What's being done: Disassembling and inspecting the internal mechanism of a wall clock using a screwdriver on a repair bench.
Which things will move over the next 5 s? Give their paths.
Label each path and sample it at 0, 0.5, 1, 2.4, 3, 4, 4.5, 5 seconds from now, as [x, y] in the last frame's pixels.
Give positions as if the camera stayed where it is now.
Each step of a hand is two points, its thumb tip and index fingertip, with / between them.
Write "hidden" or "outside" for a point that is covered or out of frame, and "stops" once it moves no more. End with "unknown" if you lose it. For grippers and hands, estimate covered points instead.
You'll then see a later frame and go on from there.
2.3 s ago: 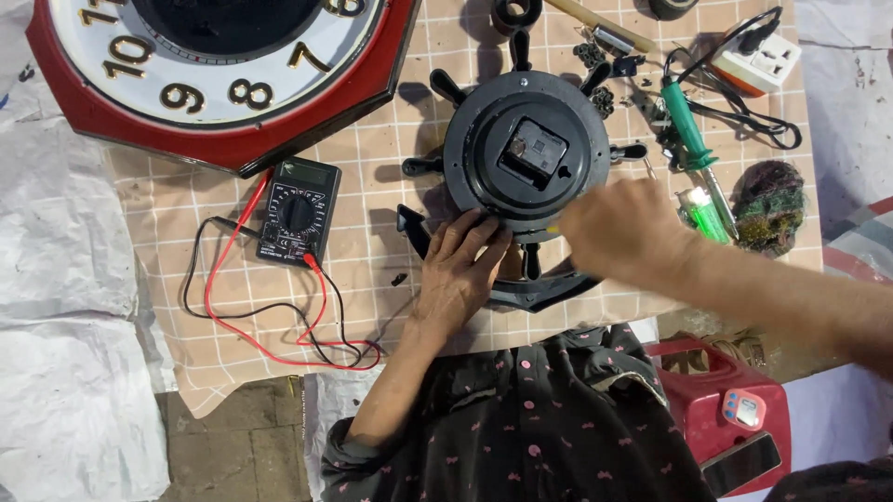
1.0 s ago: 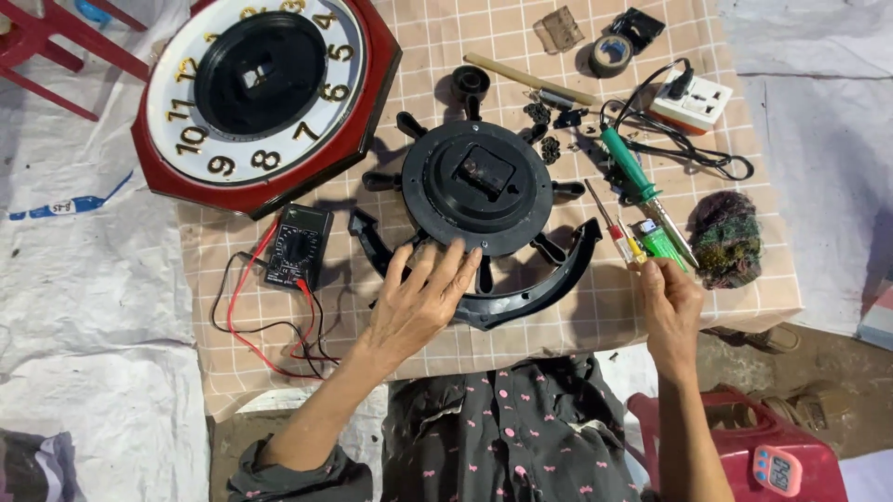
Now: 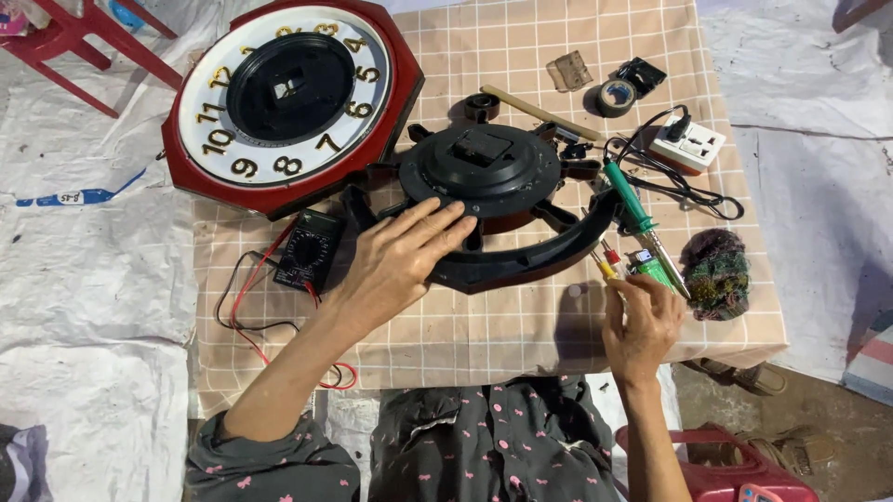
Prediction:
ship-wheel and anchor wall clock: [480, 179] [500, 105] [465, 120] [491, 207] [493, 248] [467, 319] [467, 302] [484, 266]
round black back cover with square opening: [480, 155] [469, 87] hidden hidden [422, 181] [415, 174] [449, 128] [524, 142]
square black clock movement: [481, 145] hidden hidden hidden [439, 177] stops
left hand: [431, 245]/[469, 219] [397, 161]/[440, 120] [369, 161]/[375, 171] [391, 193]/[391, 155] [372, 298]/[395, 255] [430, 437]/[429, 413] [431, 406]/[430, 387] [435, 345]/[452, 338]
right hand: [617, 290]/[615, 282] [609, 297]/[606, 292] [592, 288]/[591, 277] [541, 218]/[549, 195] [595, 190]/[572, 173] [462, 164]/[478, 169] [510, 122]/[514, 124] [586, 146]/[587, 145]

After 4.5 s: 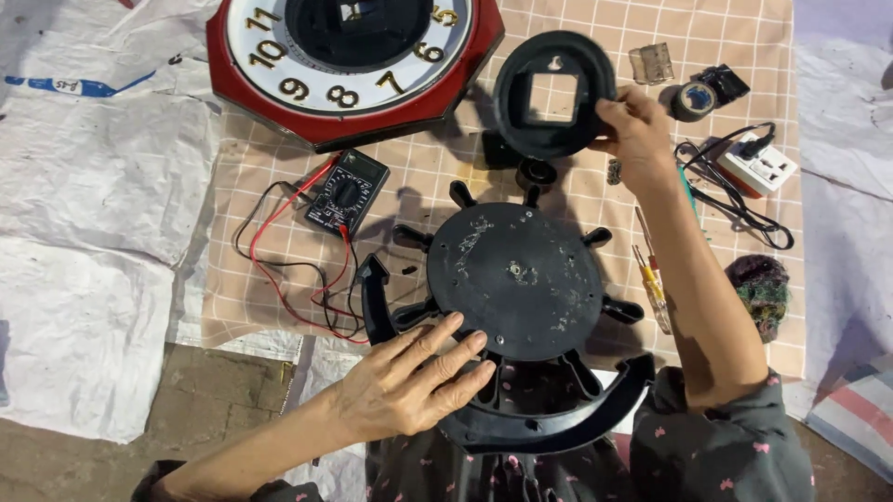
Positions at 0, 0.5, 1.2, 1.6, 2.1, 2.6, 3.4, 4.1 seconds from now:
ship-wheel and anchor wall clock: [516, 282] [527, 249] [529, 235] stops
round black back cover with square opening: [554, 95] [641, 127] [668, 152] [670, 189] [660, 205] [666, 213] [535, 235] [529, 222]
square black clock movement: [500, 151] [500, 151] [500, 151] [510, 138] [520, 139] [521, 123] [454, 185] [520, 231]
left hand: [480, 381]/[492, 362] [475, 319]/[498, 316] [483, 362]/[504, 296] [509, 140]/[506, 115] [516, 123]/[507, 121] [508, 114]/[521, 85] [423, 183]/[425, 145] [497, 226]/[497, 198]
right hand: [598, 104]/[600, 107] [677, 146]/[678, 146] [697, 192]/[703, 182] [696, 228]/[703, 216] [689, 239]/[701, 230] [697, 248]/[710, 237] [554, 269]/[556, 280] [555, 261]/[574, 235]

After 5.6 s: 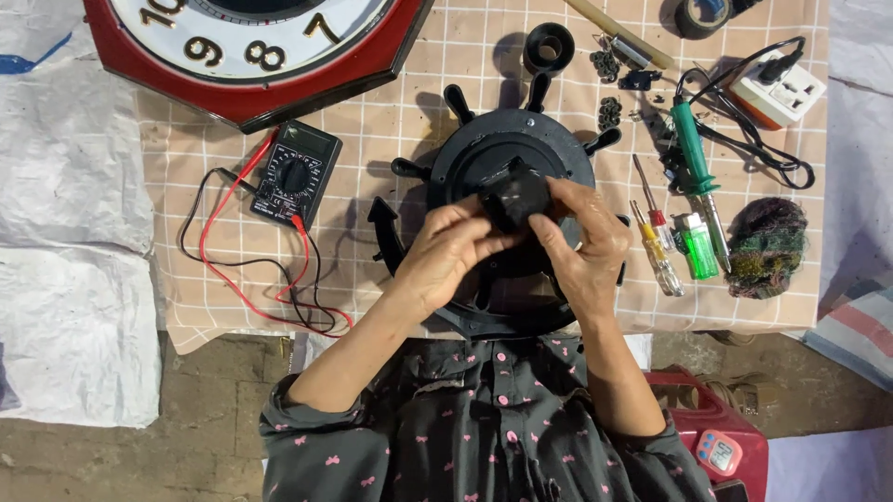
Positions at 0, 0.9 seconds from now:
left hand: [500, 217]/[510, 204] [507, 208]/[487, 173]
right hand: [532, 213]/[551, 181] [568, 186]/[561, 174]

